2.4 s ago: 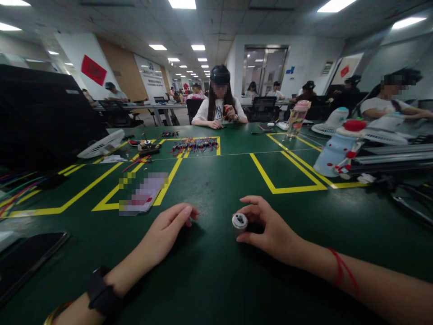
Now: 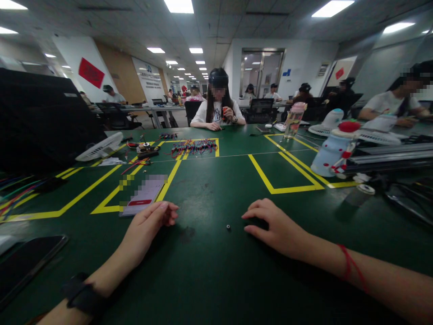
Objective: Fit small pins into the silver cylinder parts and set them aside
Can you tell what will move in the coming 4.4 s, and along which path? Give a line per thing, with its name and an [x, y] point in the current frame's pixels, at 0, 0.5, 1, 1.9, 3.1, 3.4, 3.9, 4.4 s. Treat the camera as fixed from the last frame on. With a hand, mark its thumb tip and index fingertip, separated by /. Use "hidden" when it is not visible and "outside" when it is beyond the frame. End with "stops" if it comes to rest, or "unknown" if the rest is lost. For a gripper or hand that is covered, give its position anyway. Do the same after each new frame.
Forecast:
silver cylinder motor: [360, 195] [360, 195] [360, 195] [360, 195] [357, 195] [335, 193] [240, 225] [241, 226]
small metal pin: [229, 227] [325, 181] hidden hidden hidden hidden hidden hidden
left hand: [171, 205]/[178, 208] [171, 205]/[179, 209] [171, 204]/[178, 208] [170, 205]/[177, 209] [171, 205]/[178, 209] [172, 204]/[179, 208] [194, 212]/[196, 217] [244, 220]/[250, 218]
right hand: [248, 231]/[242, 219] [330, 182]/[328, 179] [364, 186]/[371, 186] [362, 182]/[368, 183] [359, 195]/[369, 187] [329, 197]/[340, 186] [243, 243]/[240, 219] [243, 240]/[245, 209]

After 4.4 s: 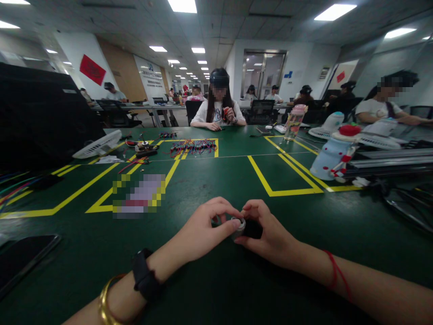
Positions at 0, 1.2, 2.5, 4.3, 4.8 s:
silver cylinder motor: [238, 228] [244, 226] [363, 202] [355, 202] [355, 202]
left hand: [242, 223]/[247, 221] [210, 209]/[215, 205] [175, 210]/[180, 215] [178, 212]/[182, 216] [178, 212]/[182, 217]
right hand: [240, 243]/[243, 211] [248, 241]/[248, 214] [350, 201]/[363, 191] unknown

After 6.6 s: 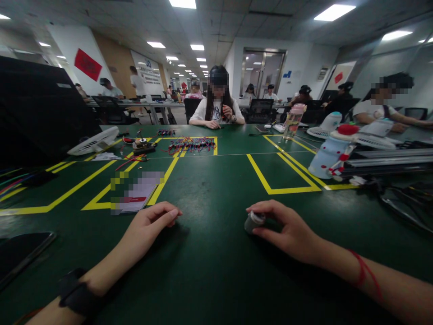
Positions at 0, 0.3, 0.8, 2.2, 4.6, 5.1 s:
silver cylinder motor: [254, 223] [239, 225] [239, 228] [265, 211] [351, 201] [351, 201]
left hand: [179, 210]/[182, 217] [182, 211]/[185, 217] [238, 221]/[243, 217] [171, 202]/[175, 204] stops
right hand: [262, 231]/[257, 210] [244, 240]/[235, 216] [241, 241]/[235, 218] [269, 219]/[264, 197] [364, 196]/[365, 193] unknown

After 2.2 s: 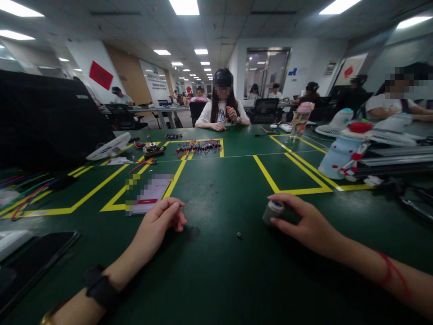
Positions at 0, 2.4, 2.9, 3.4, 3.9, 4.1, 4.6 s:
silver cylinder motor: [273, 212] [364, 203] [364, 203] [363, 202] [354, 201] [296, 212] [246, 226]
small metal pin: [239, 235] hidden hidden hidden hidden hidden [246, 220]
left hand: [180, 203]/[184, 206] [179, 207]/[182, 208] [181, 206]/[183, 207] [180, 208]/[183, 208] [184, 207]/[185, 210] [186, 207]/[187, 211] [200, 217]/[204, 216]
right hand: [277, 221]/[271, 199] [378, 197]/[379, 194] unknown

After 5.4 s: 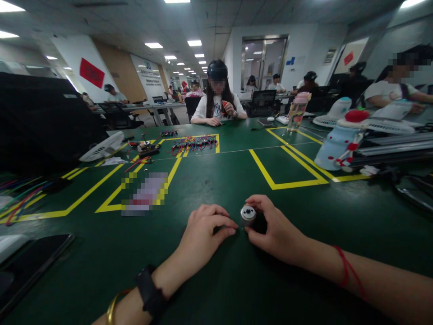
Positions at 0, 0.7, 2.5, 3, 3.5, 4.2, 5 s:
silver cylinder motor: [248, 217] [258, 209] [363, 197] [363, 197] [366, 197] [355, 194] [234, 220]
small metal pin: [237, 227] [236, 230] hidden hidden hidden hidden [238, 215]
left hand: [232, 231]/[237, 230] [171, 200]/[177, 202] [172, 203]/[177, 205] [171, 204]/[177, 205] [172, 205]/[177, 206] [175, 205]/[179, 208] [200, 207]/[205, 206]
right hand: [250, 229]/[247, 203] [259, 218]/[261, 197] unknown

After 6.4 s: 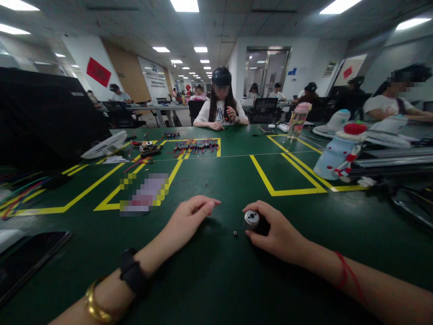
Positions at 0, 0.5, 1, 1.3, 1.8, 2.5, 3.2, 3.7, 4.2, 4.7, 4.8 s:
silver cylinder motor: [251, 223] [290, 201] [353, 204] [353, 204] [353, 204] [353, 204] [353, 204] [347, 205] [275, 213] [237, 226] [238, 225]
small metal pin: [235, 234] [235, 234] [235, 234] hidden hidden hidden hidden hidden hidden [238, 221] [238, 220]
left hand: [214, 204]/[220, 205] [177, 200]/[185, 203] [179, 201]/[185, 207] [177, 203]/[183, 207] [178, 203]/[184, 207] [180, 205]/[185, 209] [181, 205]/[186, 209] [182, 206]/[186, 210] [184, 205]/[188, 210] [203, 216]/[207, 214] [217, 220]/[224, 215]
right hand: [252, 233]/[245, 214] [286, 205]/[288, 191] [310, 219]/[313, 193] [234, 240]/[233, 233] [362, 193]/[367, 191] unknown

